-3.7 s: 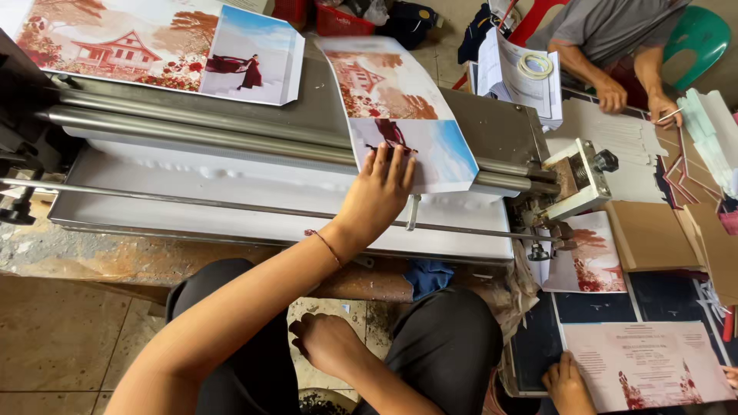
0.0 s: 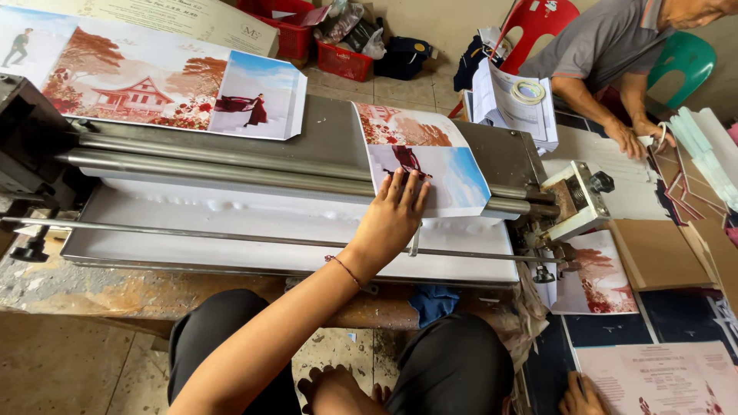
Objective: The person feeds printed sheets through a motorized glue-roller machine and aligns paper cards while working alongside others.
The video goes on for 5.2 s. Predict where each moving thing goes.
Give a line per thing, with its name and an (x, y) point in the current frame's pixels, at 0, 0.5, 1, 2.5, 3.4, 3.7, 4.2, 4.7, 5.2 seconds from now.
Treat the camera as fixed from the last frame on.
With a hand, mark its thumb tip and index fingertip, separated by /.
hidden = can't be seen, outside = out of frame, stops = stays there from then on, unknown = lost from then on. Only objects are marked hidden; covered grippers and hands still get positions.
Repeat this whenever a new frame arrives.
printed sheet with red house and woman photo: (417, 150) (417, 152) (414, 152) (414, 152) (405, 158) stops
left hand: (416, 219)/(429, 191) (415, 221)/(428, 191) (416, 219)/(427, 190) (418, 215)/(430, 183) (407, 210)/(425, 182) (403, 205)/(416, 178) (409, 210)/(422, 178) stops

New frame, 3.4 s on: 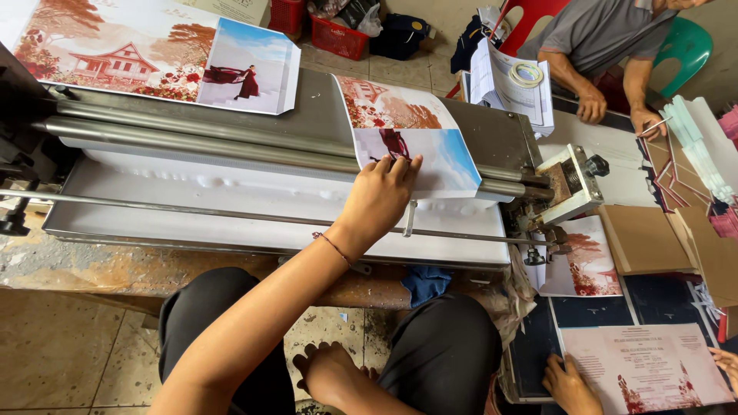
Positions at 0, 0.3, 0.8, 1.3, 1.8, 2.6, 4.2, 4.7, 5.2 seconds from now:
printed sheet with red house and woman photo: (404, 130) (400, 126) (401, 129) (400, 130) (398, 129) (398, 129) hidden outside (112, 23)
right hand: (303, 391)/(306, 375) (303, 390)/(305, 375) (302, 391)/(306, 372) (301, 388)/(304, 372) (302, 389)/(306, 373) (302, 389)/(305, 372) (298, 391)/(304, 370) (297, 384)/(305, 364) (292, 381)/(301, 361)

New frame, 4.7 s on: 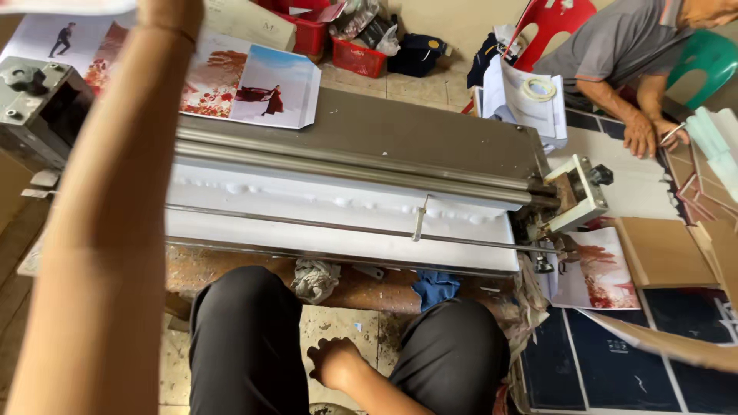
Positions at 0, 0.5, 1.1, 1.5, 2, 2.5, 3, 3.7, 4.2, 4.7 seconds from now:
printed sheet with red house and woman photo: (75, 5) (162, 55) stops
pink invitation sheet with text and red flowers: hidden outside outside (679, 217) (500, 107) (429, 103) (394, 140) (400, 134) (441, 141) (448, 146)
left hand: (215, 21)/(204, 14) (285, 86)/(271, 73) (673, 255)/(599, 258) (635, 246)/(600, 249) (453, 118)/(453, 115) (417, 201)/(380, 112) (391, 213)/(412, 190) (405, 199)/(423, 172) (448, 204)/(465, 178) (458, 205)/(473, 179)
right hand: (309, 382)/(317, 364) (304, 378)/(313, 360) (304, 380)/(312, 362) (299, 382)/(309, 365) (377, 300)/(367, 286) (451, 213)/(460, 195) (487, 237)/(490, 219) (401, 286)/(406, 287) (326, 346)/(338, 336) (326, 338)/(334, 331)

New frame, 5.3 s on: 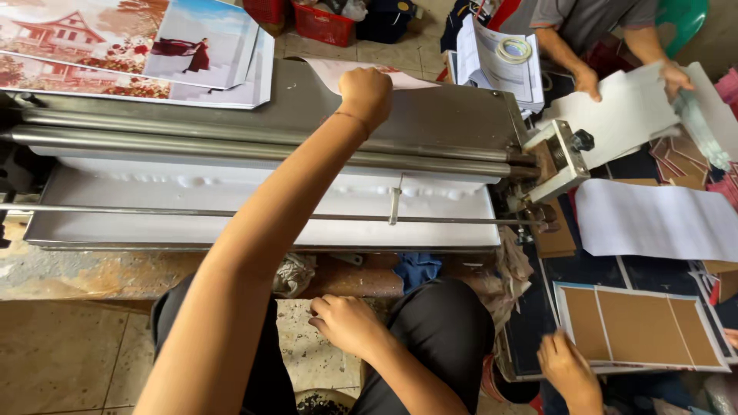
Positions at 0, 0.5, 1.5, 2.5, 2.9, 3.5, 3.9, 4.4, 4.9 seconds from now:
pink invitation sheet with text and red flowers: (386, 78) (380, 91) (389, 110) (367, 137) (372, 160) (362, 186) (366, 199) (438, 195) (521, 138)
left hand: (377, 104)/(388, 101) (376, 125)/(383, 95) (392, 127)/(376, 134) (324, 143)/(329, 120) (290, 168)/(295, 146) (247, 173)/(249, 148) (244, 167)/(242, 140) (246, 173)/(251, 138) (279, 204)/(276, 128)
right hand: (313, 329)/(322, 323) (319, 335)/(323, 325) (427, 243)/(423, 228) (425, 241)/(427, 239) (439, 256)/(436, 257) (469, 250)/(461, 250) (515, 223)/(513, 229) (609, 204)/(610, 211) (670, 217)/(653, 220)

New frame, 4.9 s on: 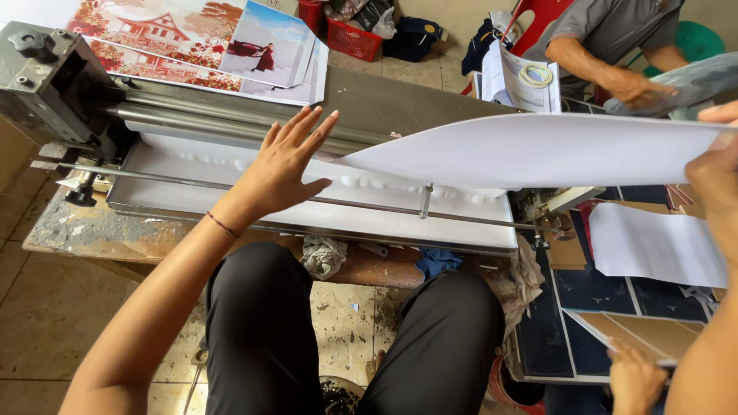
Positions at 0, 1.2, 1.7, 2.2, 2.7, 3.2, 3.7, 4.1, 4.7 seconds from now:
printed sheet with red house and woman photo: (164, 30) (164, 30) (164, 30) (164, 30) (164, 30) (164, 30) (171, 30) (198, 41) (204, 41)
pink invitation sheet with text and red flowers: (548, 150) (600, 92) outside (702, 251) (653, 267) (683, 277) stops
left hand: (329, 190)/(337, 122) (364, 129)/(351, 113) (729, 346)/(669, 201) (539, 194)/(546, 144) (321, 71)/(323, 49) (280, 34)/(290, 46) (325, 65)/(273, 34) (344, 95)/(291, 57) (300, 76)/(303, 80)
right hand: (683, 228)/(667, 230) (570, 369)/(564, 346) (613, 261)/(664, 225) outside (698, 341)/(698, 315) (582, 314)/(585, 310) (335, 325)/(348, 333) (342, 309)/(353, 324) (339, 313)/(349, 322)

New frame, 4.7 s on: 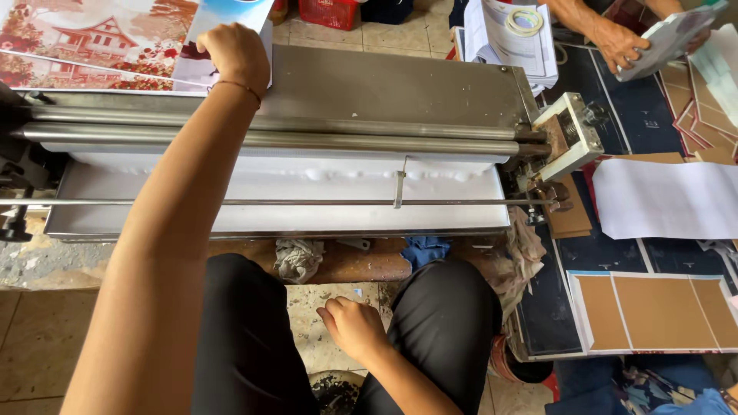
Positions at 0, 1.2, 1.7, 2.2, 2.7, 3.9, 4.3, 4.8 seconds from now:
printed sheet with red house and woman photo: (110, 35) (410, 101) (410, 102) (413, 106) (403, 104) (382, 99) stops
left hand: (235, 62)/(240, 65) (413, 166)/(434, 135) (406, 164)/(423, 137) (397, 167)/(416, 142) (393, 167)/(410, 141) (378, 161)/(395, 134) stops
right hand: (321, 316)/(334, 324) (297, 359)/(314, 344) (295, 365)/(295, 330) (294, 365)/(295, 335) (292, 357)/(291, 331) (300, 365)/(300, 363) stops

